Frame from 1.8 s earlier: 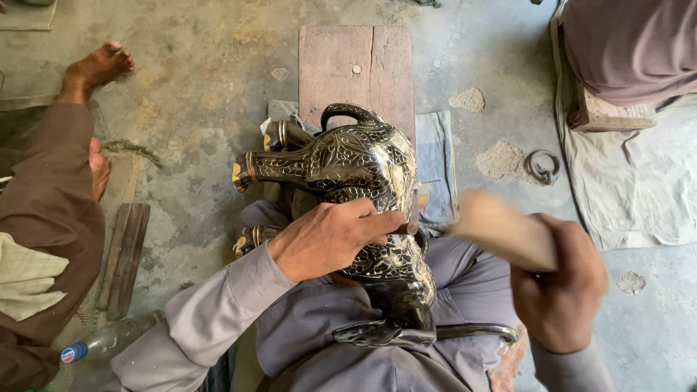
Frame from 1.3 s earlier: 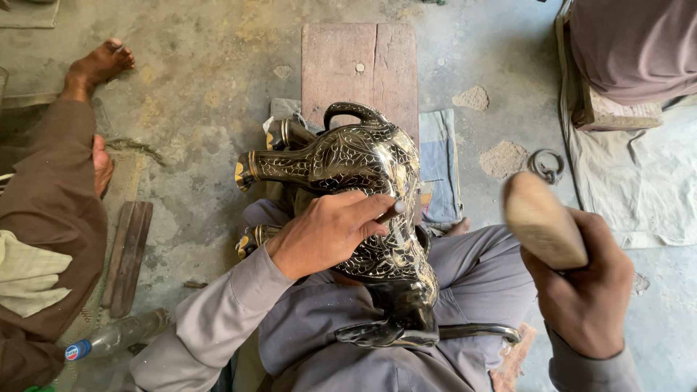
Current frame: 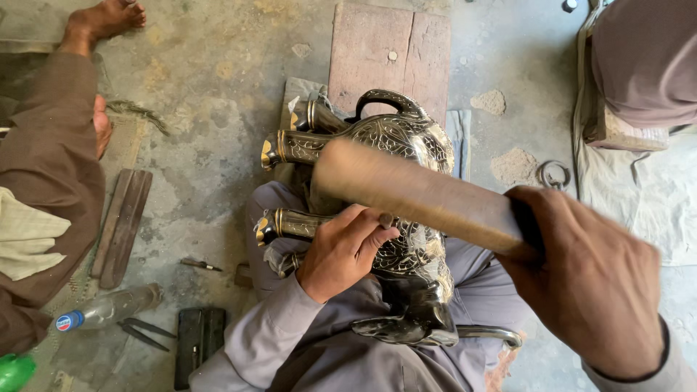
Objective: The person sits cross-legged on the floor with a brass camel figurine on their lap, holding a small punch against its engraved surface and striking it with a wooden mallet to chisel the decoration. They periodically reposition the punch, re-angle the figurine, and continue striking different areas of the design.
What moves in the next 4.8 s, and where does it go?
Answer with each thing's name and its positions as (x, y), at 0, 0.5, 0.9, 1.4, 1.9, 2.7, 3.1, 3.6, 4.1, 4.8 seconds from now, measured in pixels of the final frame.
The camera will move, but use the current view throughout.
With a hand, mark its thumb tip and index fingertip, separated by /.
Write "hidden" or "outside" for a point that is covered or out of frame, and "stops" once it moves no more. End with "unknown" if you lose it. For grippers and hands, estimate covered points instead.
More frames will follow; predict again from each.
engraved black and brass animal figurine: (401, 231) (391, 177) stops
wooden mallet stick: (457, 209) (432, 202) (437, 216) (425, 225) (448, 243) (396, 199) (427, 202) (434, 211) (445, 223) (563, 212)
small metal punch: (386, 221) hidden hidden hidden hidden hidden hidden hidden hidden (420, 207)
left hand: (392, 233)/(387, 217) (392, 230)/(387, 212) (386, 230)/(389, 216) (378, 231)/(380, 217) (368, 237)/(370, 222) (370, 224)/(368, 213) (379, 227)/(371, 217) (372, 229)/(371, 220) (375, 223)/(371, 212) (413, 227)/(421, 199)
right hand: (501, 250)/(524, 198) (483, 221)/(498, 184) (493, 236)/(497, 205) (489, 253)/(488, 213) (485, 267)/(490, 228) (462, 236)/(472, 193) (470, 215)/(481, 190) (474, 221)/(479, 196) (497, 247)/(505, 213) (565, 241)/(578, 208)

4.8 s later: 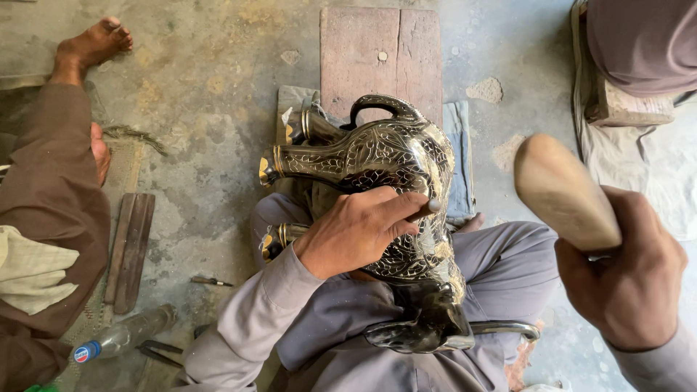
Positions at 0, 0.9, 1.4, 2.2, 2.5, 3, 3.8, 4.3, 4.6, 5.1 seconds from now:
engraved black and brass animal figurine: (397, 185) (397, 185) (397, 185) (397, 185) (390, 218) (391, 195) (395, 203) stops
wooden mallet stick: (572, 201) (520, 195) (578, 185) (534, 211) (508, 204) (564, 246) (536, 98) (485, 89) (469, 112) (478, 87)
small metal punch: (425, 209) (406, 206) (402, 200) (387, 200) (389, 212) (321, 195) (386, 187) stops
left hand: (419, 230)/(425, 201) (410, 225)/(408, 202) (407, 223)/(406, 192) (395, 219)/(393, 193) (396, 224)/(394, 200) (341, 214)/(328, 197) (392, 209)/(385, 188) (389, 210)/(384, 188) stops
right hand: (577, 232)/(587, 197) (573, 218)/(561, 158) (588, 219)/(592, 161) (605, 237)/(580, 169) (576, 220)/(556, 166) (528, 284)/(542, 288) (497, 196)/(528, 169) (498, 173)/(501, 143) (487, 174)/(487, 136) (483, 177)/(481, 150)

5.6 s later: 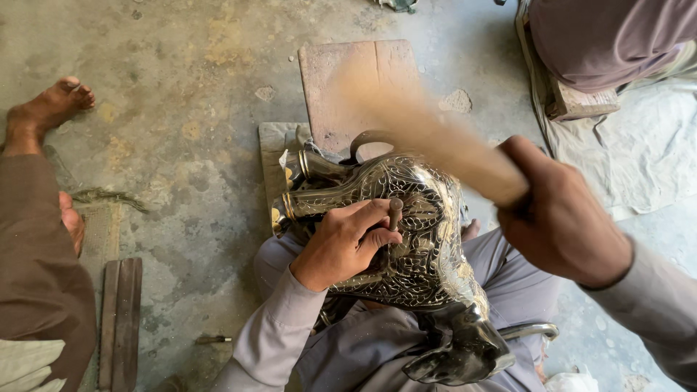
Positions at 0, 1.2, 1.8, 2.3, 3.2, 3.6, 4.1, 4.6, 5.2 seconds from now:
wooden mallet stick: (452, 147) (495, 156) (472, 177) (491, 187) (485, 179) (498, 188) (452, 187) (421, 212) (403, 196)
small metal punch: (394, 216) (396, 211) (412, 210) (396, 197) (414, 204) (378, 213) (368, 235) (378, 243) (371, 236)
left hand: (401, 237)/(395, 216) (401, 230)/(399, 204) (406, 228)/(412, 201) (404, 218)/(398, 199) (401, 220)/(416, 192) (392, 231)/(383, 217) (384, 250)/(376, 238) stops
right hand: (493, 198)/(495, 173) (521, 201)/(546, 162) (514, 213)/(542, 176) (521, 236)/(548, 206) (511, 231)/(537, 200) (509, 242)/(544, 217) (515, 236)/(539, 177) (477, 212)/(485, 192) (481, 204)/(487, 190)

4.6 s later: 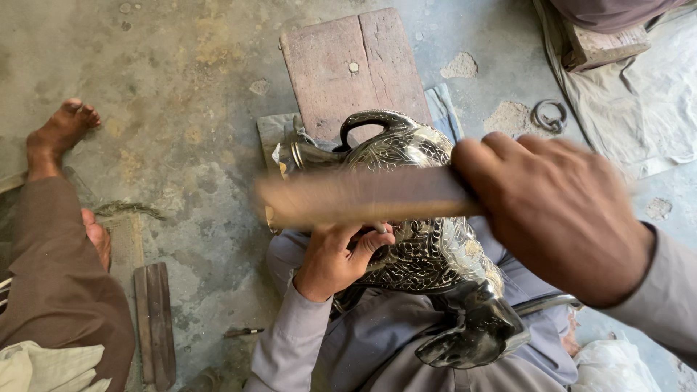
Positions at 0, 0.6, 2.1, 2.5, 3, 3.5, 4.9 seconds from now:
engraved black and brass animal figurine: (409, 229) (409, 229) (409, 229) (442, 204) (448, 198) (440, 206) (440, 206)
wooden mallet stick: (419, 192) (399, 178) (563, 180) (555, 182) (437, 38) (413, 71) (457, 120)
small metal punch: (380, 228) (372, 222) (338, 253) (389, 184) (385, 178) (397, 178) (410, 183)
left hand: (390, 234)/(379, 225) (388, 234)/(380, 225) (363, 254)/(345, 236) (412, 187)/(385, 165) (408, 182)/(393, 165) (418, 183)/(406, 168) (430, 189)/(419, 183)
right hand: (478, 186)/(485, 164) (481, 177)/(487, 161) (536, 219)/(542, 219) (532, 222)/(544, 219) (510, 125)/(505, 52) (522, 98)/(477, 75) (531, 114)/(505, 92)

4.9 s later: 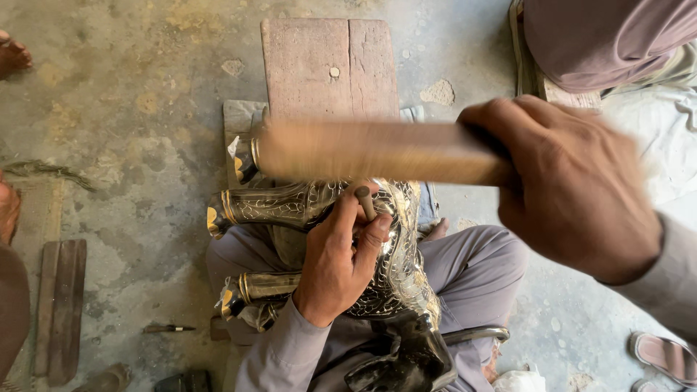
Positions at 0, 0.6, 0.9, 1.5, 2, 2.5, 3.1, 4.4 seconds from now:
wooden mallet stick: (425, 152) (426, 161) (448, 179) (453, 182) (463, 192) (442, 190) (458, 206) (477, 221)
small metal punch: (368, 206) (370, 209) (371, 212) (374, 222) (375, 227) (376, 226) (376, 241) (339, 229)
left hand: (387, 216)/(378, 207) (390, 221)/(377, 212) (387, 222)/(379, 203) (392, 226)/(382, 214) (389, 232)/(379, 218) (391, 236)/(385, 221) (390, 245)/(383, 235) (365, 239)/(357, 227)
right hand: (494, 162)/(474, 136) (501, 164)/(489, 147) (501, 167)/(490, 150) (504, 178)/(488, 160) (510, 181)/(498, 164) (501, 203)/(490, 166) (503, 205)/(489, 178) (526, 236)/(527, 205)

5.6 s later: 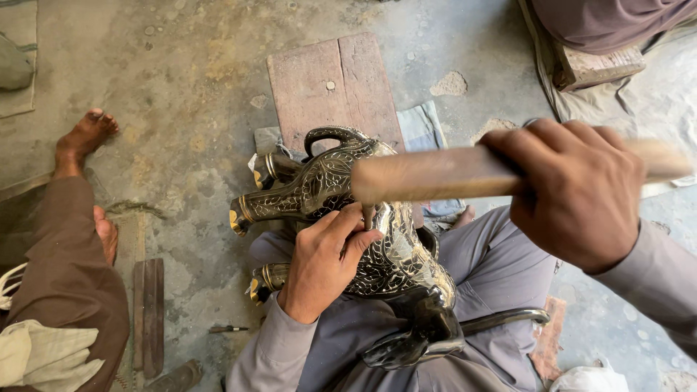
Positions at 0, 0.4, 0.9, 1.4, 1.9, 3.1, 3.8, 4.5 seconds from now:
wooden mallet stick: (495, 171) (479, 170) (487, 172) (487, 164) (543, 129) (511, 215) (525, 220) (515, 202)
small metal punch: (368, 217) (369, 214) (366, 223) (377, 219) (380, 221) (387, 231) (400, 232) (388, 219)
left hand: (379, 232)/(367, 210) (377, 233)/(371, 206) (380, 234)/(373, 206) (381, 236)/(375, 213) (381, 239)/(381, 208) (382, 243)/(396, 208) (381, 246)/(396, 217) (380, 240)/(385, 207)
right hand: (508, 169)/(492, 146) (508, 175)/(494, 134) (510, 175)/(489, 146) (513, 184)/(498, 153) (513, 199)/(502, 159) (526, 218)/(526, 179) (534, 237)/(546, 198) (522, 199)/(517, 181)

